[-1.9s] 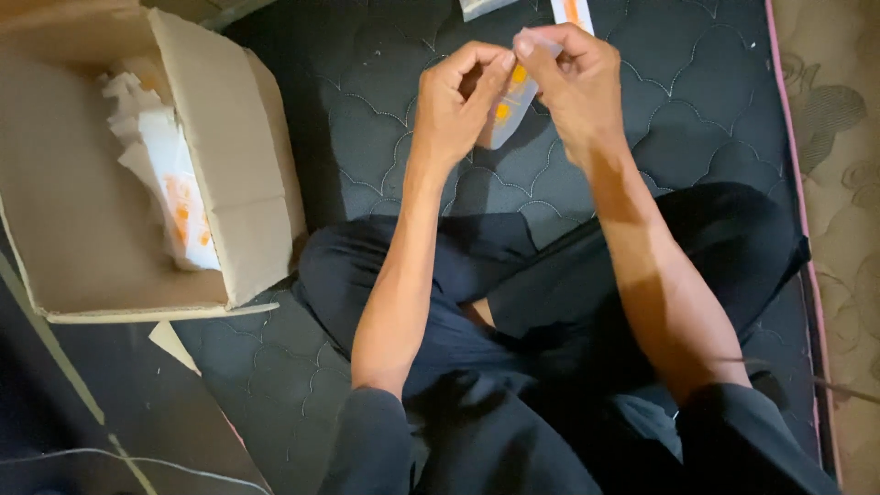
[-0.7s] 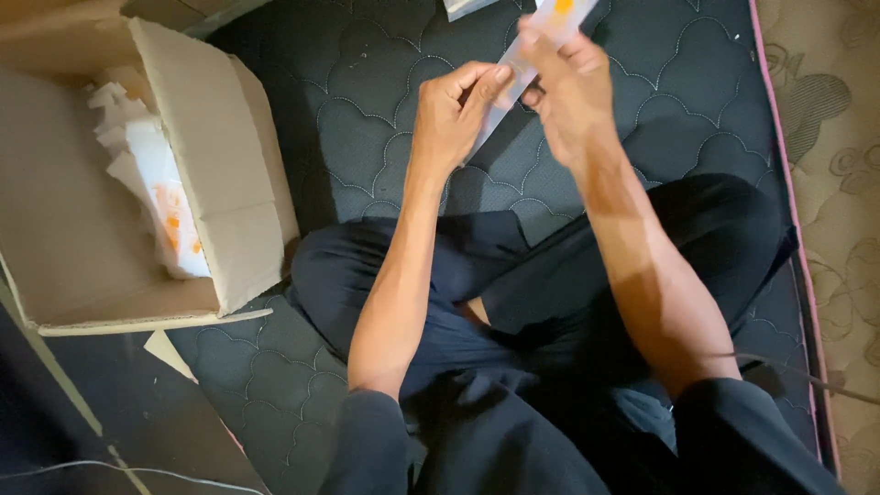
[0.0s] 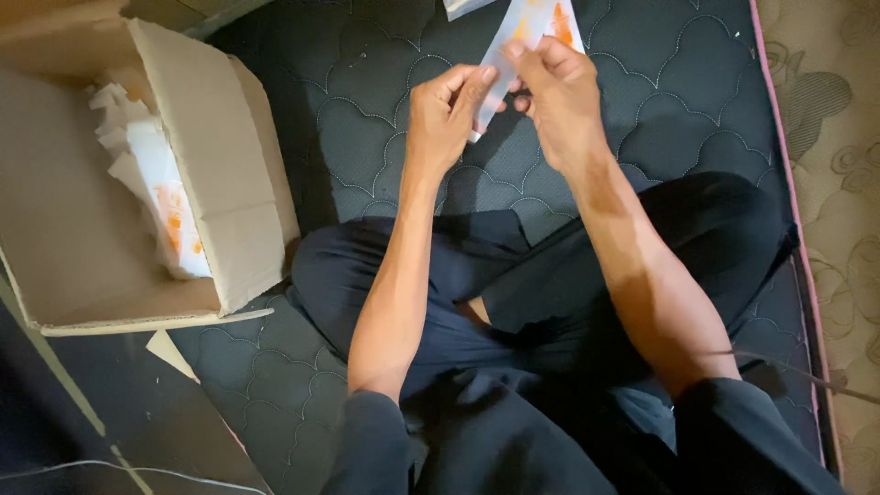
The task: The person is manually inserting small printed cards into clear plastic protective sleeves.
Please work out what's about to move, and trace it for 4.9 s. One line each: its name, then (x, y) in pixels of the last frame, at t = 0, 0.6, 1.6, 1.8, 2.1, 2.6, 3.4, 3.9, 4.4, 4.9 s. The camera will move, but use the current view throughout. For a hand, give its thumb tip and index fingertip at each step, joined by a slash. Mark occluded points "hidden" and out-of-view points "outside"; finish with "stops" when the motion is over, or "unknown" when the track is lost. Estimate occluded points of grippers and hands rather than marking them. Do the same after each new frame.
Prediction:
clear plastic sleeve with orange print: (514, 41) (521, 57) (495, 79) (498, 59) (491, 74) (489, 97) (507, 51) (532, 45) (522, 30) (496, 80)
left hand: (492, 72)/(501, 96) (499, 92)/(504, 111) (497, 72)/(508, 89) (521, 92)/(480, 18) (483, 68)/(522, 63) (477, 63)/(529, 87) (492, 71)/(495, 43) (502, 83)/(507, 81) (491, 80)/(469, 26) (478, 78)/(470, 76)
right hand: (515, 44)/(513, 52) (562, 6)/(560, 14) (532, 31)/(517, 45) (545, 22)/(530, 43) (541, 26)/(521, 19) (519, 38)/(509, 49) (541, 24)/(531, 32) outside/(565, 16) (535, 28)/(507, 3) (542, 62)/(535, 3)

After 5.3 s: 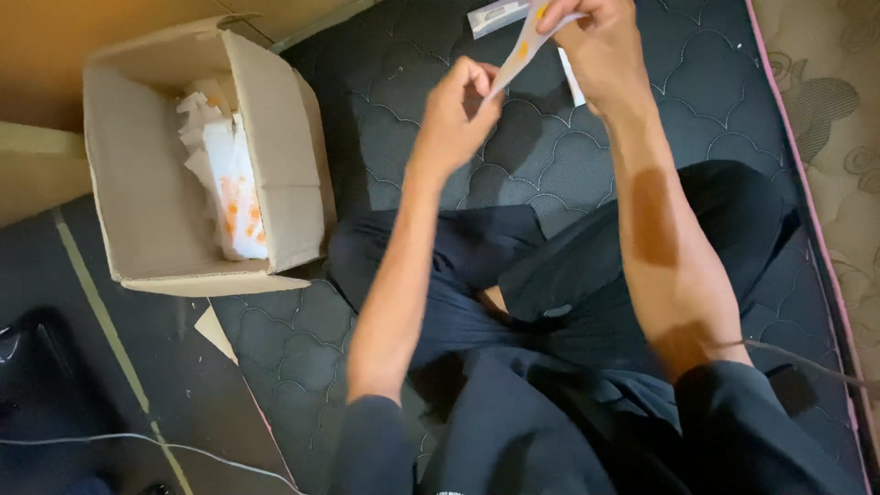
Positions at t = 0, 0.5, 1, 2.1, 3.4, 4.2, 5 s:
clear plastic sleeve with orange print: (524, 48) (503, 45) (505, 68) (568, 53) (474, 77) (490, 78) (492, 66)
left hand: (500, 98)/(484, 98) (478, 78)/(461, 47) (488, 107)/(486, 91) (485, 80)/(478, 46) (465, 82)/(465, 72) (496, 76)/(491, 80) (481, 80)/(486, 71)
right hand: (548, 26)/(543, 32) (570, 6)/(528, 6) (536, 6)/(528, 7) (585, 15)/(575, 11) (524, 63)/(526, 28) (506, 68)/(513, 31) (504, 66)/(490, 82)

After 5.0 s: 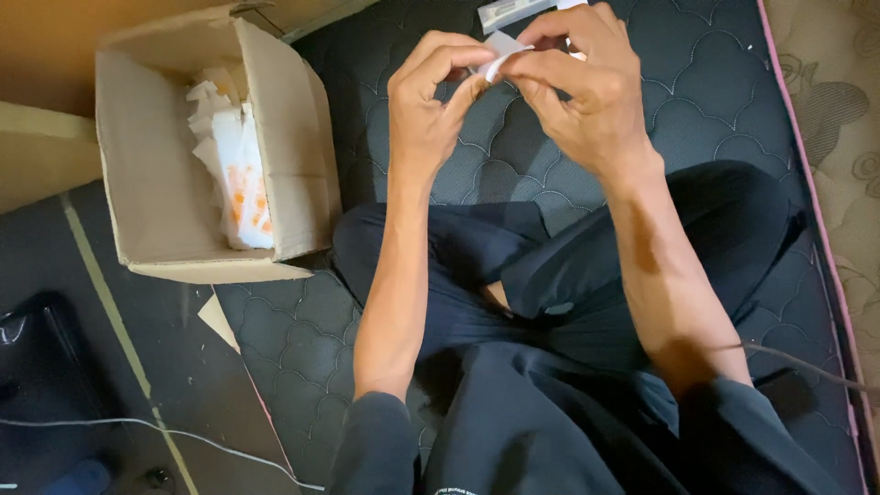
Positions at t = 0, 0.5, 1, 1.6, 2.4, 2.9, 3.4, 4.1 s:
clear plastic sleeve with orange print: (503, 55) (506, 73) (538, 64) (526, 50) (544, 48) outside (578, 16) (574, 11)
long narrow clear packet of cards: (517, 10) (517, 10) (517, 10) (517, 10) (517, 10) (517, 10) outside outside
left hand: (491, 69)/(496, 59) (499, 68)/(498, 44) (513, 94)/(517, 36) (490, 74)/(493, 58) (531, 26)/(531, 15) (559, 29)/(558, 29) (492, 40)/(487, 10) (505, 46)/(496, 12)
right hand: (515, 54)/(500, 71) (528, 47)/(529, 37) (569, 28)/(569, 42) (560, 25)/outside (578, 44)/(576, 49) outside outside (563, 61)/(604, 21)

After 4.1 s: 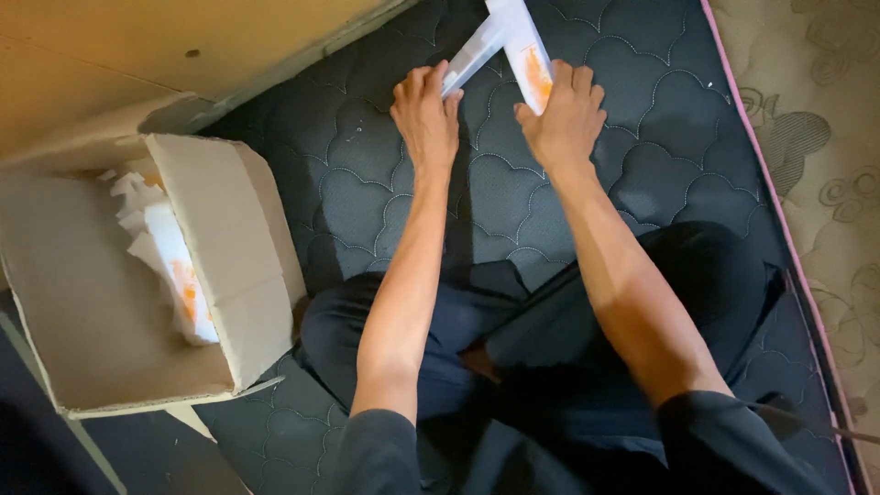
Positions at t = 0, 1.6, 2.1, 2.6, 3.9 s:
clear plastic sleeve with orange print: (525, 52) (533, 97) stops
clear plastic sleeve with orange print: hidden hidden (264, 257) (232, 274) (316, 177)
long narrow clear packet of cards: (473, 55) (465, 79) stops
left hand: (457, 94)/(444, 64) (221, 189)/(228, 184) (227, 249)/(223, 238) (169, 260)/(184, 241) (307, 168)/(306, 159)
right hand: (520, 107)/(558, 65) (226, 238)/(229, 226) (247, 282)/(248, 277) (248, 274)/(249, 268) (350, 133)/(346, 131)

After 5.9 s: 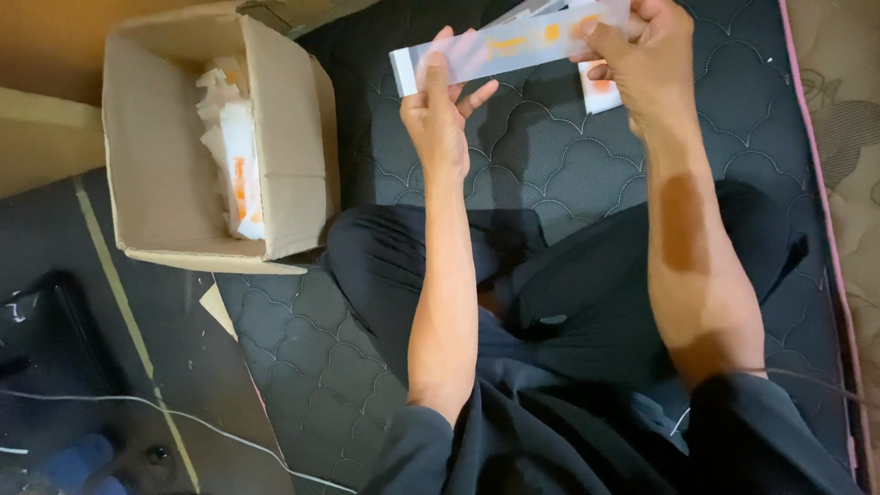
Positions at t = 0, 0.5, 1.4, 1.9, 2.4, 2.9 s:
clear plastic sleeve with orange print: (512, 45) (523, 79) (520, 85) (505, 78) (492, 85) (498, 84)
left hand: (442, 64)/(445, 39) (494, 68)/(503, 51) (493, 63)/(504, 48) (503, 42)/(517, 39) (479, 56)/(496, 52) (478, 72)/(486, 59)
right hand: (584, 27)/(590, 4) (530, 65)/(530, 72) (521, 74)/(523, 82) (520, 60)/(523, 82) (522, 84)/(523, 91) (532, 77)/(538, 81)

